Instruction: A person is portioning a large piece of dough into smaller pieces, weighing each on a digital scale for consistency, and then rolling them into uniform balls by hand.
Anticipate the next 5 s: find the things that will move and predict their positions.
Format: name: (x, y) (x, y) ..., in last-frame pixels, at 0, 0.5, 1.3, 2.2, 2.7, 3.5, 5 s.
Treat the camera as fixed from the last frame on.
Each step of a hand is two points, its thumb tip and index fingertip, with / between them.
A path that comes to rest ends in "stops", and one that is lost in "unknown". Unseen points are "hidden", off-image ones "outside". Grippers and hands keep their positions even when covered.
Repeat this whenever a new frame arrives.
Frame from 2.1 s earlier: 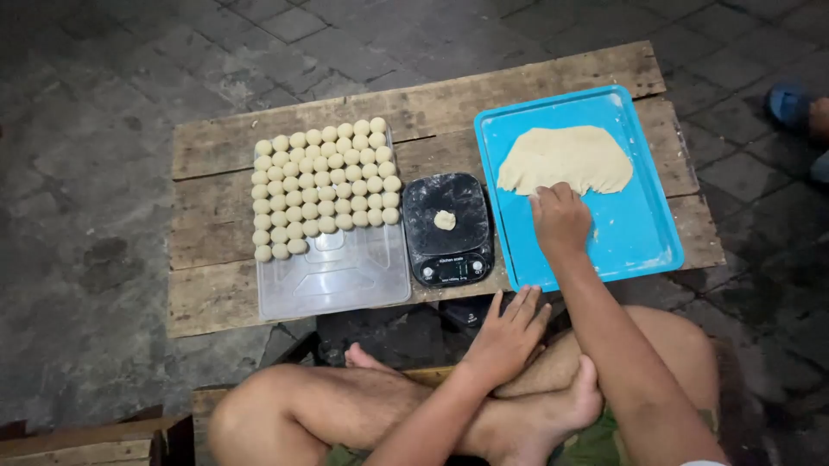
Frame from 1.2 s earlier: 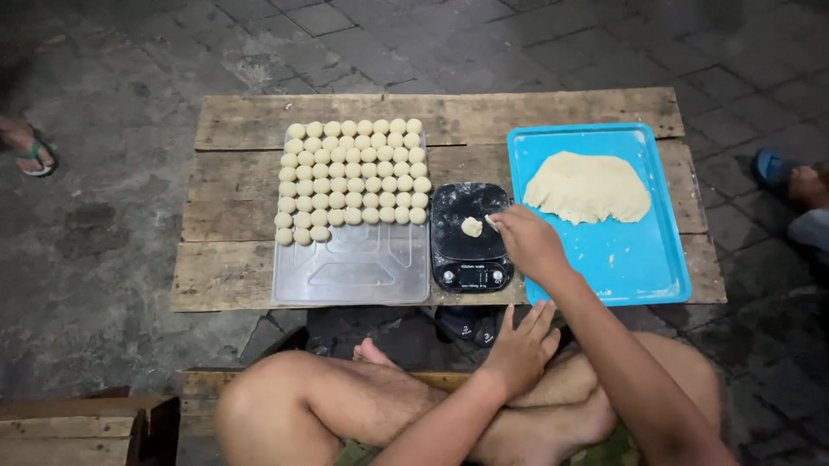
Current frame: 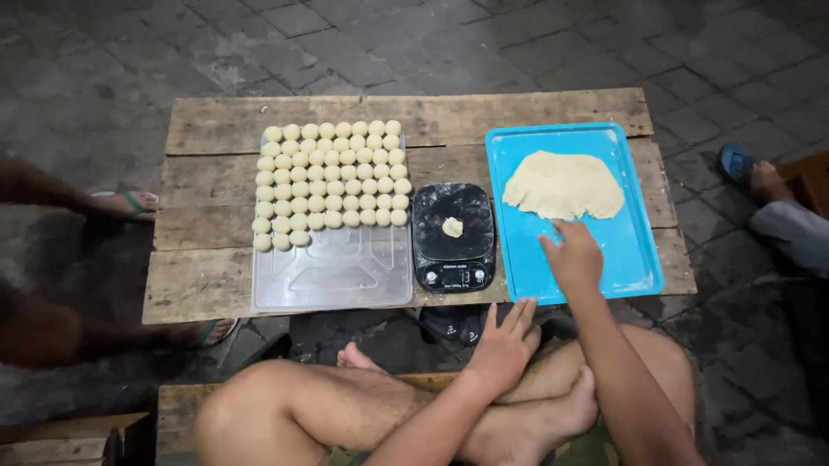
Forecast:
right hand: (544, 241)/(556, 224) (538, 219)/(541, 207) (476, 225)/(472, 226) (564, 243)/(567, 234) (550, 228)/(558, 218) (473, 227)/(470, 226) (573, 244)/(576, 234)

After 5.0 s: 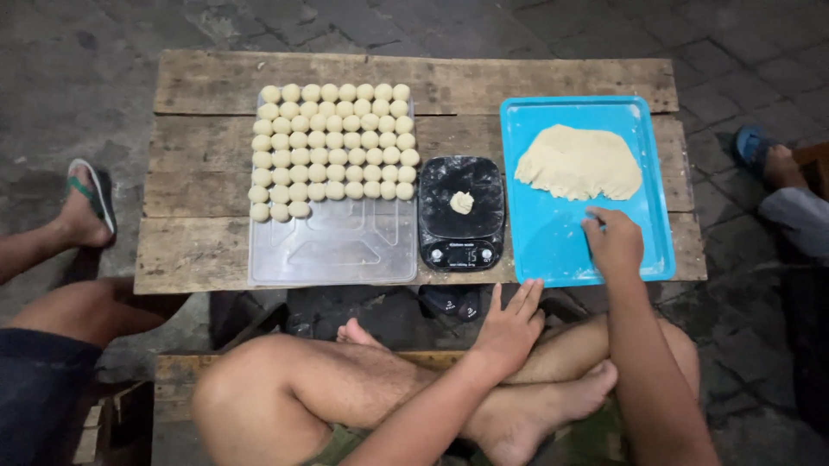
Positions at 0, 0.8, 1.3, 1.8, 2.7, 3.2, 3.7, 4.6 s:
small dough ball: (461, 203) (460, 196) (474, 202) (470, 239) (461, 324) (453, 323) (459, 312) hidden
left hand: (534, 325)/(539, 310) (462, 191)/(439, 163) (482, 203)/(472, 202) (493, 292)/(511, 278) (442, 284)/(478, 253) (407, 275)/(454, 234) (418, 283)/(460, 248) (470, 266)/(494, 249)
right hand: (586, 224)/(590, 213) (585, 237)/(580, 225) (572, 232)/(565, 223) (512, 260)/(518, 217) (461, 322)/(472, 264) (452, 345)/(459, 254) (463, 334)/(475, 234) (475, 305)/(505, 250)

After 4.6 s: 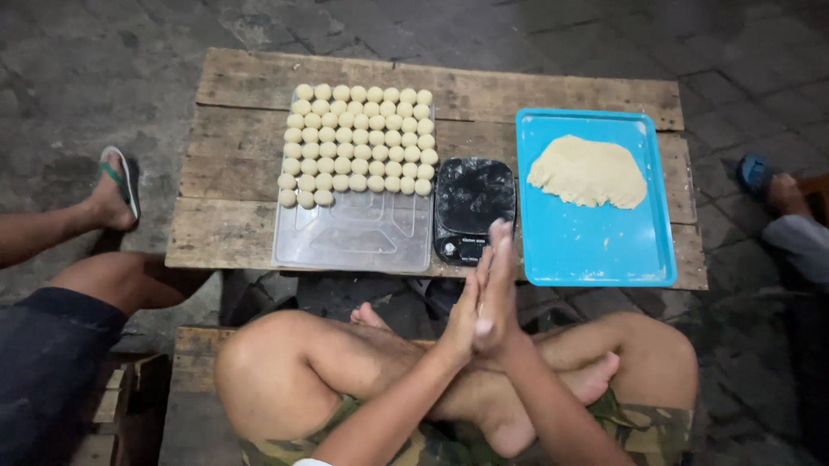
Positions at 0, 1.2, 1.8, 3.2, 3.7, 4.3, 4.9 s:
left hand: (473, 255)/(495, 245) (480, 286)/(510, 265) (446, 268)/(486, 244) (473, 308)/(488, 277) (509, 291)/(513, 262) (457, 265)/(478, 281) (447, 253)/(497, 257)
right hand: (476, 288)/(505, 238) (460, 344)/(488, 272) (427, 391)/(446, 287) (465, 326)/(491, 273) (499, 296)/(515, 250) (465, 343)/(491, 272) (478, 331)/(476, 290)

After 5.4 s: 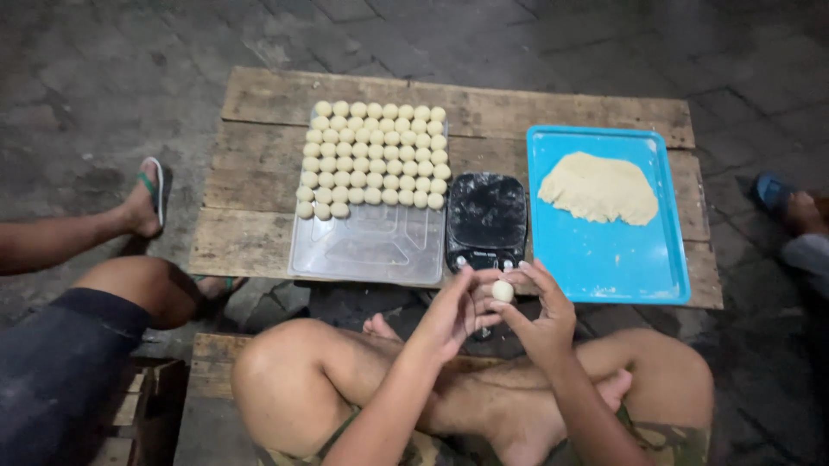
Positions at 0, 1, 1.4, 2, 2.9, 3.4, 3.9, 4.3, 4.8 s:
small dough ball: (503, 291) (488, 291) (384, 219) (359, 210) stops
left hand: (461, 266)/(495, 274) (482, 286)/(486, 282) (385, 226)/(376, 203) (357, 210)/(355, 208) (355, 209)/(355, 208) (573, 316)/(571, 294) (595, 306)/(578, 289) stops
right hand: (492, 306)/(520, 270) (479, 299)/(493, 273) (470, 305)/(498, 258) (476, 300)/(496, 260) (532, 286)/(543, 256) (633, 253)/(648, 236) (626, 233)/(647, 207) (627, 221)/(644, 208) (620, 226)/(630, 216)

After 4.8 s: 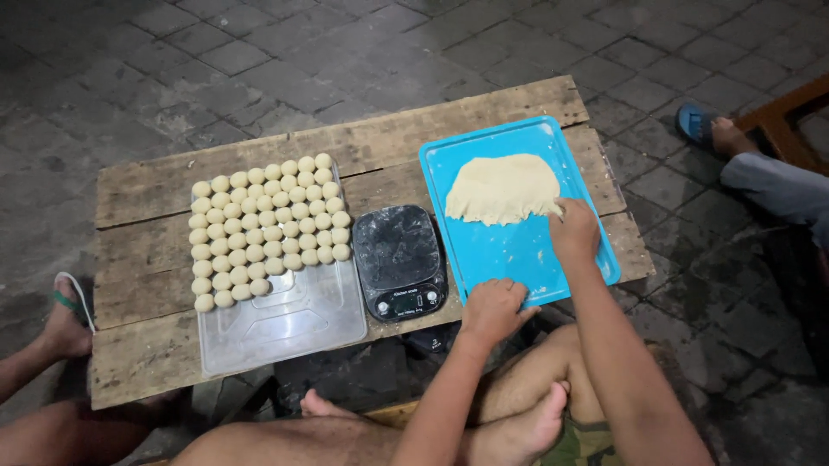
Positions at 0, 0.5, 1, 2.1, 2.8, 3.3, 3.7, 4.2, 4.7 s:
small piece of dough: (556, 210) (555, 214) (526, 245) (394, 242) stops
left hand: (534, 310)/(516, 296) (535, 309)/(515, 295) (506, 272)/(506, 260) (388, 249)/(379, 218) (463, 411)/(458, 408) (498, 308)/(498, 303) (508, 306)/(491, 311) (507, 306)/(488, 312) (495, 302)/(487, 309)
right hand: (548, 216)/(555, 204) (551, 222)/(554, 211) (540, 255)/(538, 242) (514, 258)/(515, 242) (519, 261)/(522, 258) (465, 226)/(458, 207) (462, 204)/(459, 204) (463, 227)/(460, 218) (390, 239)/(384, 234)

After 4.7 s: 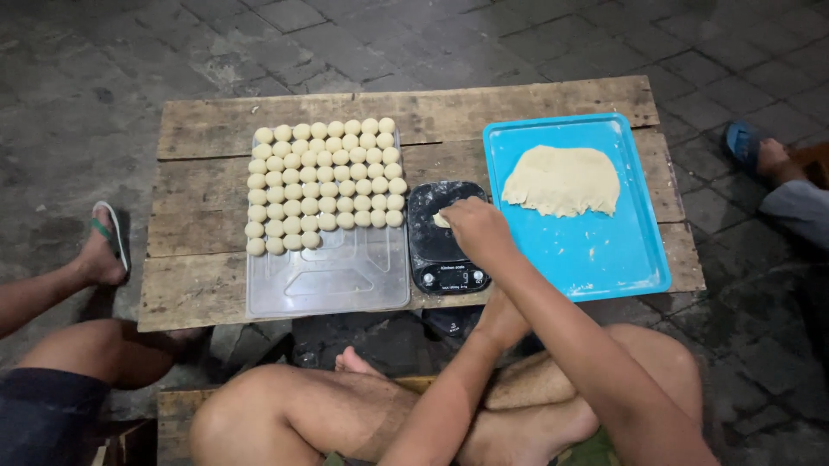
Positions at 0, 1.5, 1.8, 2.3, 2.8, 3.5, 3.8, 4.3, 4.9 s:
right hand: (446, 218)/(440, 212) (598, 223)/(616, 208) (601, 213)/(611, 205) (547, 217)/(542, 210) (442, 221)/(441, 216) (594, 256)/(595, 249) (610, 245)/(621, 238) (601, 217)/(616, 212) (552, 231)/(553, 223)

